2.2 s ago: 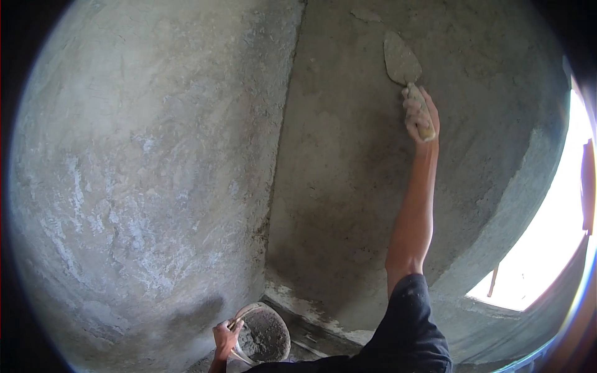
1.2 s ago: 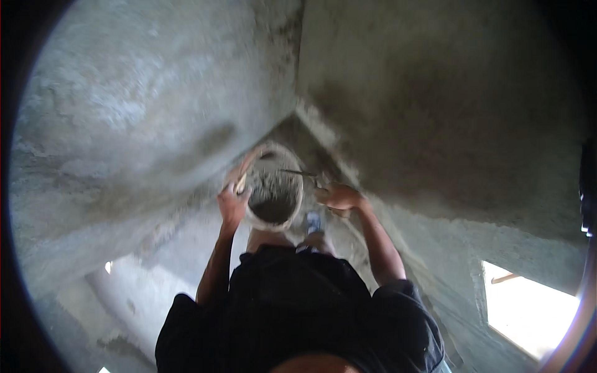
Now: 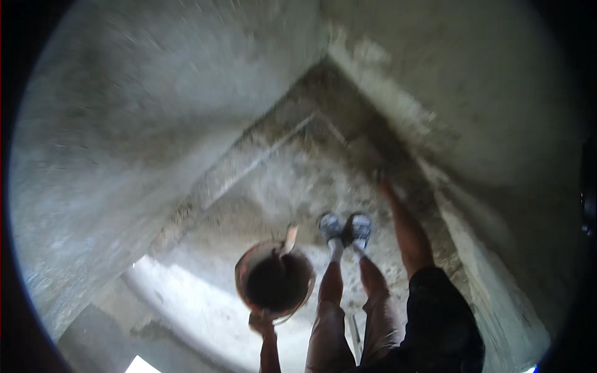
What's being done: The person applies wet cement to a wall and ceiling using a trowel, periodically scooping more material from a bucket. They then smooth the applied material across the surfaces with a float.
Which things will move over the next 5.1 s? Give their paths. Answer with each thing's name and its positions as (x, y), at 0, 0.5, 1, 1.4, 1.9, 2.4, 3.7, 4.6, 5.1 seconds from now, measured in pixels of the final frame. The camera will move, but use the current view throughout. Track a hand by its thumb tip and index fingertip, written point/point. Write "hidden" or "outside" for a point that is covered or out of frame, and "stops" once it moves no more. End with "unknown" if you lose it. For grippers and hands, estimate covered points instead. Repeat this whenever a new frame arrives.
cement bucket: (274, 282) hidden hidden hidden hidden (218, 190) (104, 321) (174, 237) (395, 330)
pointed trowel with wooden handle: (284, 254) hidden hidden hidden hidden hidden hidden (223, 206) (487, 292)
left hand: (267, 310)/(263, 314) (230, 271)/(228, 273) (160, 219)/(157, 219) (153, 202)/(148, 199) (178, 183)/(172, 175) (179, 195)/(171, 176) (75, 293)/(72, 218) (104, 224)/(110, 179) outside/(259, 277)

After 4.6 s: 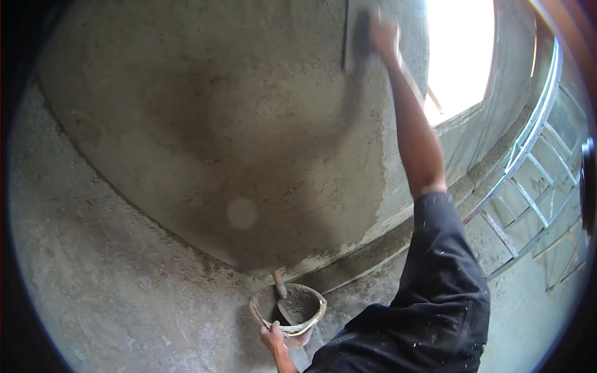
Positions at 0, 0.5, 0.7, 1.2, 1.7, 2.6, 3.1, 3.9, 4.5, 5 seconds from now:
cement bucket: (288, 312) (309, 279) (318, 274) (329, 286) (326, 305) (341, 306) (343, 313) (332, 320) (304, 329) (304, 330)
pointed trowel with wooden handle: (285, 297) (306, 264) (316, 260) (326, 272) (322, 292) (337, 292) (338, 300) (326, 306) (299, 317) (300, 316)
rectangular plastering float: (362, 33) (366, 88) (351, 33) (346, 54) (350, 89) (347, 35) (346, 119) (316, 159) (307, 193) hidden
left hand: (276, 323)/(271, 323) (294, 290)/(289, 292) (304, 286)/(300, 288) (315, 299)/(310, 301) (313, 319)/(310, 321) (328, 321)/(324, 325) (332, 330)/(328, 333) (325, 338)/(321, 342) (298, 346)/(292, 349) (296, 348)/(290, 351)
right hand: (370, 24)/(373, 16) (371, 94)/(379, 91) outside (355, 55)/(358, 52) (359, 95)/(363, 91) (345, 19)/(350, 24) (352, 129)/(356, 126) (319, 169)/(324, 161) (306, 200)/(314, 192) unknown

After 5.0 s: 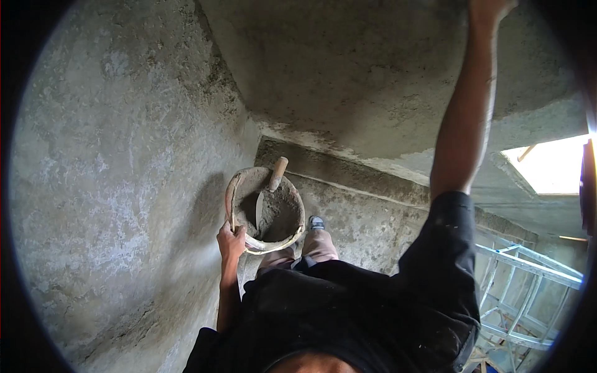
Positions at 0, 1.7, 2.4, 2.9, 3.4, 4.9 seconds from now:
cement bucket: (265, 211) (269, 229) (268, 234) (268, 231) (285, 209) (253, 208)
pointed trowel with wooden handle: (271, 193) (275, 211) (275, 215) (280, 214) (296, 191) (266, 192)
rectangular plastering float: hidden hidden (423, 47) (415, 109) (509, 97) (303, 6)
left hand: (245, 226)/(236, 225) (249, 249)/(240, 248) (249, 253)/(238, 250) (245, 245)/(236, 241) (260, 224)/(250, 220) (250, 220)/(238, 214)

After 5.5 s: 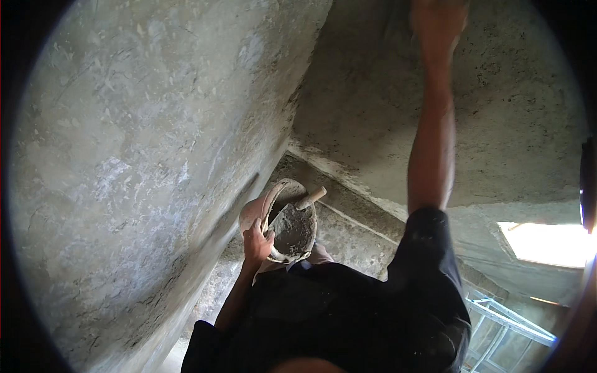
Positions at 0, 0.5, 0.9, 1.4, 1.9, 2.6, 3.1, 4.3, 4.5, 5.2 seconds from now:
cement bucket: (281, 220) (271, 232) (268, 235) (271, 235) (280, 233) (269, 240) (264, 242) (269, 253) (287, 255) (333, 255)
pointed trowel with wooden handle: (297, 208) (288, 220) (282, 224) (285, 225) (291, 223) (276, 227) (274, 227) (275, 238) (291, 241) (339, 241)
rectangular plastering float: (424, 19) (462, 7) (386, 66) (369, 238) (372, 256) (406, 44) (431, 71) (375, 265) (374, 249) (389, 269)
left hand: (271, 232)/(259, 219) (266, 242)/(253, 228) (259, 244)/(246, 231) (263, 240)/(251, 229) (262, 240)/(252, 230) (260, 249)/(247, 240) (257, 254)/(244, 248) (256, 266)/(242, 261) (271, 269)/(258, 267) (315, 262)/(304, 263)
right hand: outside/(427, 9) outside/(464, 12) (379, 87)/(380, 65) (364, 242)/(370, 242) (368, 260)/(371, 267) (410, 57)/(422, 67) (434, 82)/(443, 81) (370, 271)/(372, 277) (371, 256)/(374, 255) (386, 275)/(385, 275)

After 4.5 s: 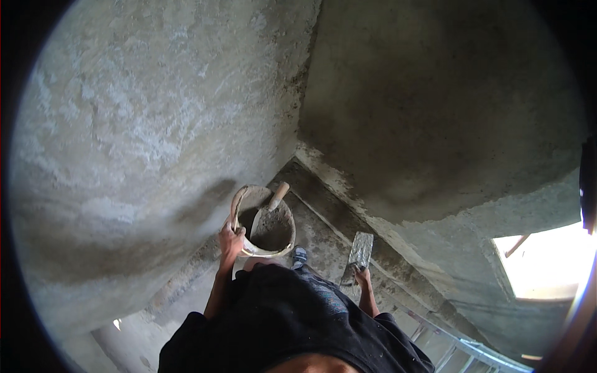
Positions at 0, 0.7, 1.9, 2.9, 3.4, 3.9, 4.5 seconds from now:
cement bucket: (263, 221) (307, 235) (268, 213) (254, 196) (249, 204) (252, 200) (253, 207)
pointed trowel with wooden handle: (271, 209) (316, 222) (273, 198) (269, 183) (264, 194) (267, 187) (266, 191)
rectangular plastering float: (357, 259) (372, 290) (402, 0) (407, 31) (408, 46) (377, 125) (390, 95)
left hand: (243, 228)/(233, 224) (286, 232)/(276, 235) (250, 218)/(247, 224) (240, 200)/(236, 205) (236, 205)/(233, 205) (237, 206)/(232, 210) (239, 212)/(236, 218)
right hand: (353, 265)/(356, 267) (367, 296)/(366, 296) outside outside/(356, 5) (394, 51)/(402, 65) (370, 136)/(379, 142) (383, 105)/(392, 103)

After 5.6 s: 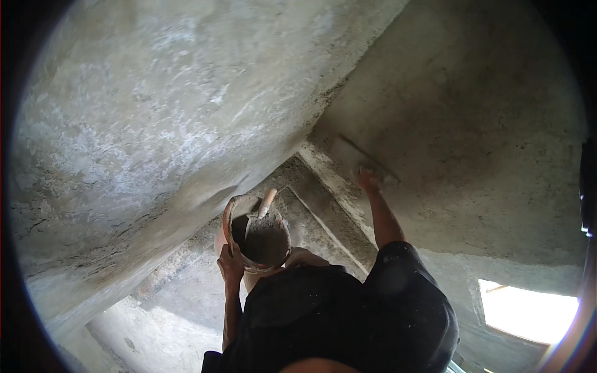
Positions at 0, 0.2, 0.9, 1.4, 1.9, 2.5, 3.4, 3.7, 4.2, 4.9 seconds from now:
cement bucket: (256, 234) (263, 228) (285, 218) (295, 224) (288, 244) (265, 295) (299, 279) (319, 276) (333, 277) (355, 277)
pointed trowel with wooden handle: (260, 216) (267, 212) (295, 201) (305, 212) (296, 231) (266, 284) (304, 262) (322, 259) (339, 260) (363, 265)
rectangular plastering float: (364, 162) (355, 232) (340, 232) (341, 266) (343, 282) (355, 314) (373, 292) (373, 279) (361, 239) hidden
left hand: (236, 244)/(235, 251) (240, 238)/(238, 246) (258, 224)/(252, 228) (269, 227)/(261, 231) (260, 253)/(255, 255) (246, 301)/(244, 300) (279, 296)/(275, 298) (297, 295)/(294, 297) (316, 291)/(309, 292) (338, 291)/(327, 292)
right hand: (372, 173)/(369, 165) (348, 233)/(354, 229) (336, 243)/(336, 243) (333, 266)/(333, 269) (338, 283)/(338, 286) (354, 312)/(356, 314) (373, 291)/(374, 288) (368, 274)/(368, 269) (374, 274)/(373, 274) (372, 254)/(369, 243)

